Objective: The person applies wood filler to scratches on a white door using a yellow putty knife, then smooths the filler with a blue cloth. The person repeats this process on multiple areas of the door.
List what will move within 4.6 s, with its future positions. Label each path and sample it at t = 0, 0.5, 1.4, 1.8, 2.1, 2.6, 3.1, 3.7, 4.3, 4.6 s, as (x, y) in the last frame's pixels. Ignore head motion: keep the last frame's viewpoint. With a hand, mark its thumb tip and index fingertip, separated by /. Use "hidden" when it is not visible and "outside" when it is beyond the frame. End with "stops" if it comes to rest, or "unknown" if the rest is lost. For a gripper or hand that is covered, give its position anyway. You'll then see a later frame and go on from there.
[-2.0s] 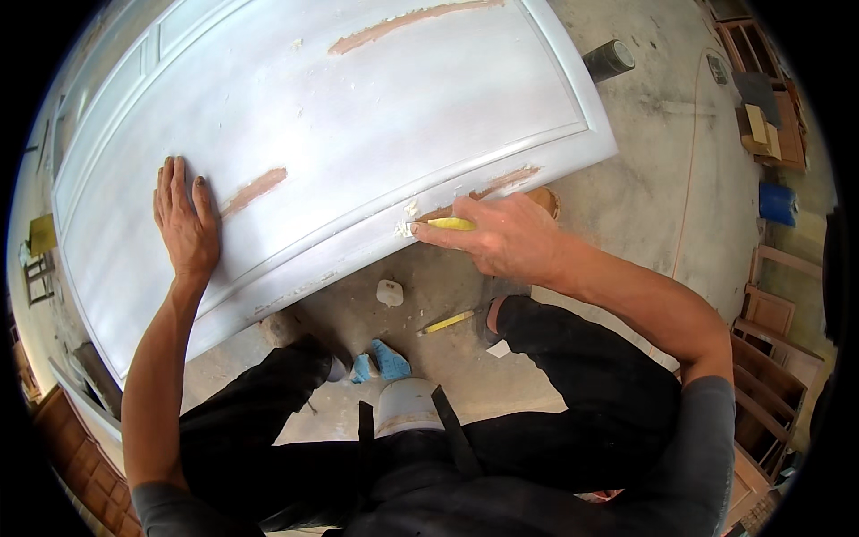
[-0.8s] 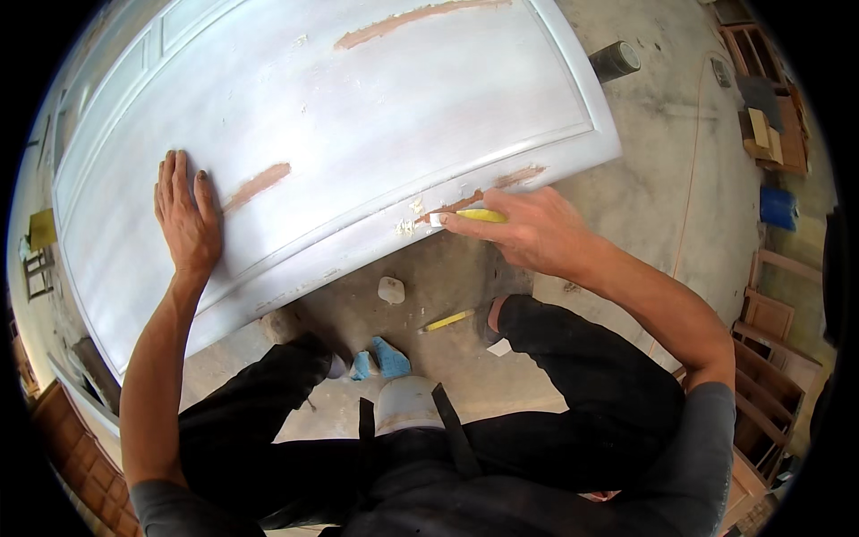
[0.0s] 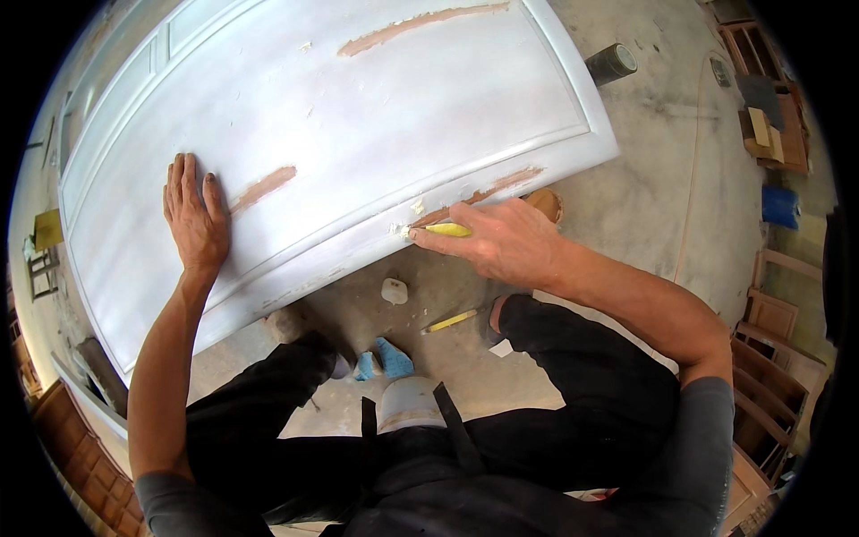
yellow-handled putty knife: (450, 230) (467, 219) (461, 223) (459, 223) (468, 221) (433, 233) (457, 228) (461, 230) (464, 225) (454, 225)

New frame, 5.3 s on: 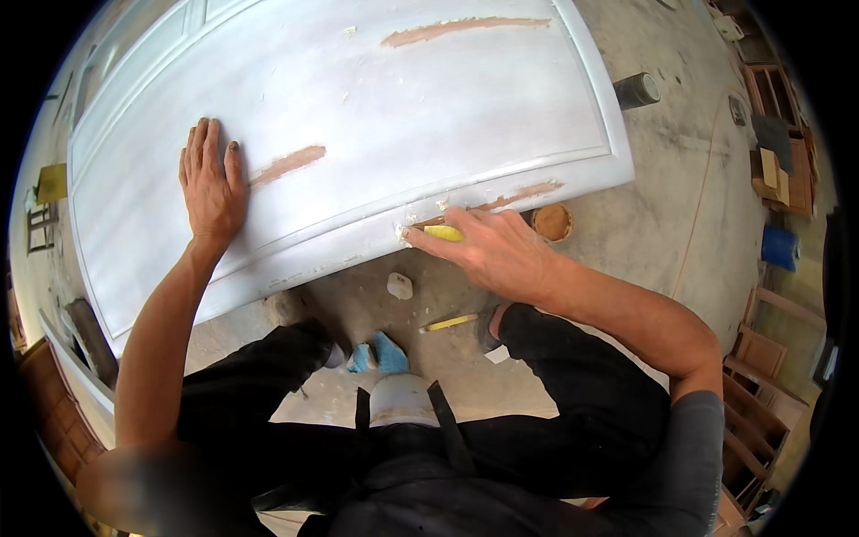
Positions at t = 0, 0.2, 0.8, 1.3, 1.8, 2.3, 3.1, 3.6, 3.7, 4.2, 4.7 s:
yellow-handled putty knife: (444, 234) (470, 220) (459, 234) (440, 233) (436, 236) (452, 236) (425, 240) (446, 237) (419, 238) (436, 237) (407, 244)
right hand: (458, 248)/(413, 229) (483, 239)/(434, 221) (468, 251)/(423, 233) (461, 248)/(410, 233) (456, 251)/(406, 236) (458, 255)/(414, 236) (446, 260)/(396, 240) (455, 256)/(402, 234) (446, 256)/(392, 238) (449, 257)/(395, 240) (431, 260)/(386, 243)

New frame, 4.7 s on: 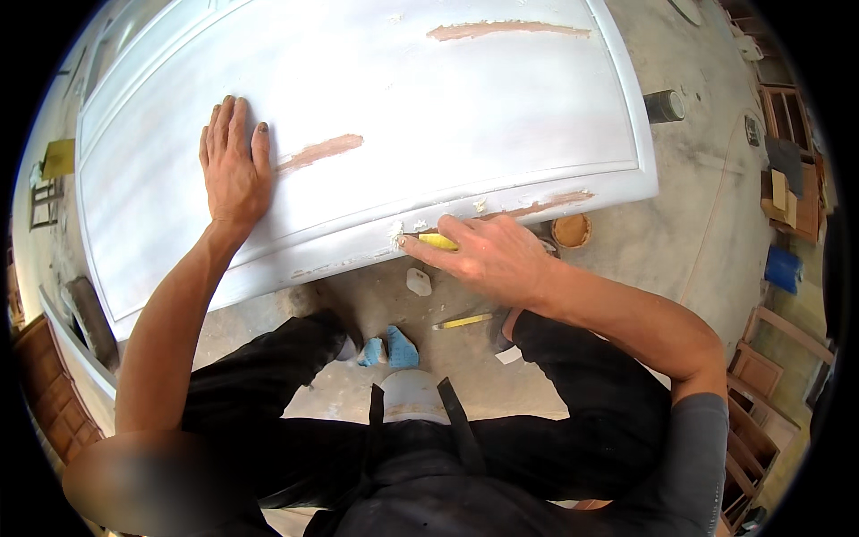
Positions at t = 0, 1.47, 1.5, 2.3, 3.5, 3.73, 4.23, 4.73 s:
yellow-handled putty knife: (439, 242) (430, 249) (423, 249) (463, 234) (489, 271) (576, 218) (602, 209) (586, 213)
right hand: (461, 259)/(418, 239) (449, 269)/(396, 248) (449, 268)/(395, 247) (470, 256)/(421, 238) (508, 273)/(499, 220) (563, 230)/(564, 184) (596, 225)/(585, 200) (586, 228)/(572, 202)

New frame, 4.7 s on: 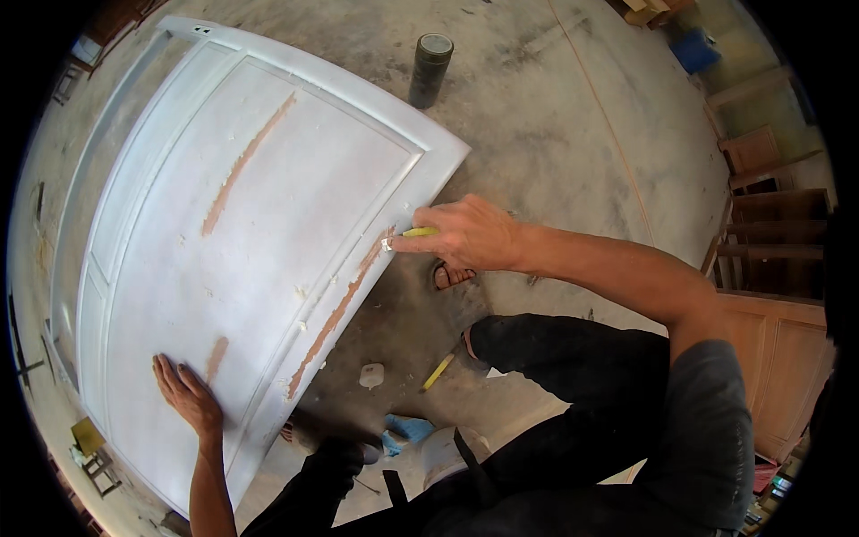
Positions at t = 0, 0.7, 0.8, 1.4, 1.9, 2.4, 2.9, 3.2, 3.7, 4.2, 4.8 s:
yellow-handled putty knife: (420, 232) (479, 262) (475, 258) (394, 359) (315, 340) (329, 324) (334, 311) (336, 315) (334, 313) (351, 281) (351, 272)
left hand: (180, 370)/(160, 356) (395, 279)/(371, 225) (414, 264)/(400, 209) (396, 363)/(392, 337) (328, 341)/(335, 311) (332, 327)/(344, 298) (332, 322)/(351, 283) (332, 322)/(352, 288) (337, 315)/(356, 282) (347, 303)/(366, 265) (350, 291)/(367, 252)
right hand: (434, 241)/(396, 240) (473, 268)/(462, 272) (471, 262)/(462, 264) (396, 349)/(403, 357) (423, 324)/(428, 321) (424, 318)/(430, 316) stops

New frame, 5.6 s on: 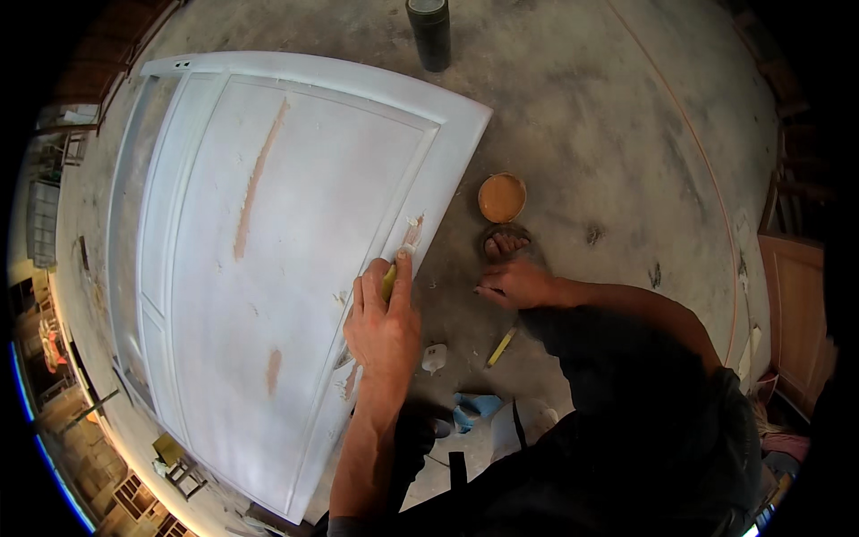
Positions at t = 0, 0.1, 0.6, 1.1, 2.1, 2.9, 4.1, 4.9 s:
yellow-handled putty knife: (388, 283) (395, 267) (389, 279) (392, 258) (379, 295) (388, 260) (372, 317) (373, 317)
left hand: (392, 288)/(403, 250) (396, 271)/(410, 235) (394, 280)/(405, 242) (395, 270)/(407, 236) (381, 302)/(393, 266) (391, 277)/(402, 240) (378, 320)/(387, 284) (378, 320)/(386, 285)

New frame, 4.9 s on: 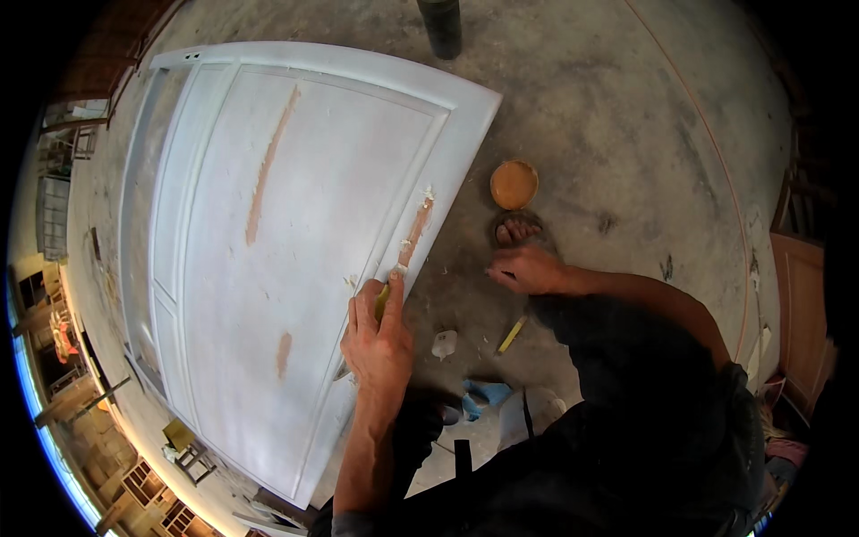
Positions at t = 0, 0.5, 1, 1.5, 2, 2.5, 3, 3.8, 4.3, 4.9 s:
yellow-handled putty knife: (381, 302) (389, 270) (384, 289) (383, 282) (397, 248) (395, 282) (448, 361) (470, 385) (493, 426) (493, 426)
blue-backed white sandpaper sheet: (489, 391) (489, 391) (489, 391) (489, 391) (489, 391) (489, 391) (489, 391) (489, 391) (475, 325) (459, 319)
left hand: (386, 305)/(394, 270) (388, 286)/(400, 254) (386, 288)/(399, 258) (385, 286)/(399, 253) (394, 263)/(408, 228) (395, 277)/(409, 240) (455, 363)/(461, 342) (488, 376)/(485, 369) (423, 377)/(407, 361) (424, 371)/(442, 360)
right hand: (490, 278)/(497, 274) (489, 277)/(496, 274) (490, 277)/(496, 274) (489, 277)/(495, 274) (489, 277)/(493, 273) (488, 276)/(496, 274) (488, 274)/(495, 271) (524, 270)/(522, 261) (450, 377)/(452, 349) (441, 365)/(426, 339)

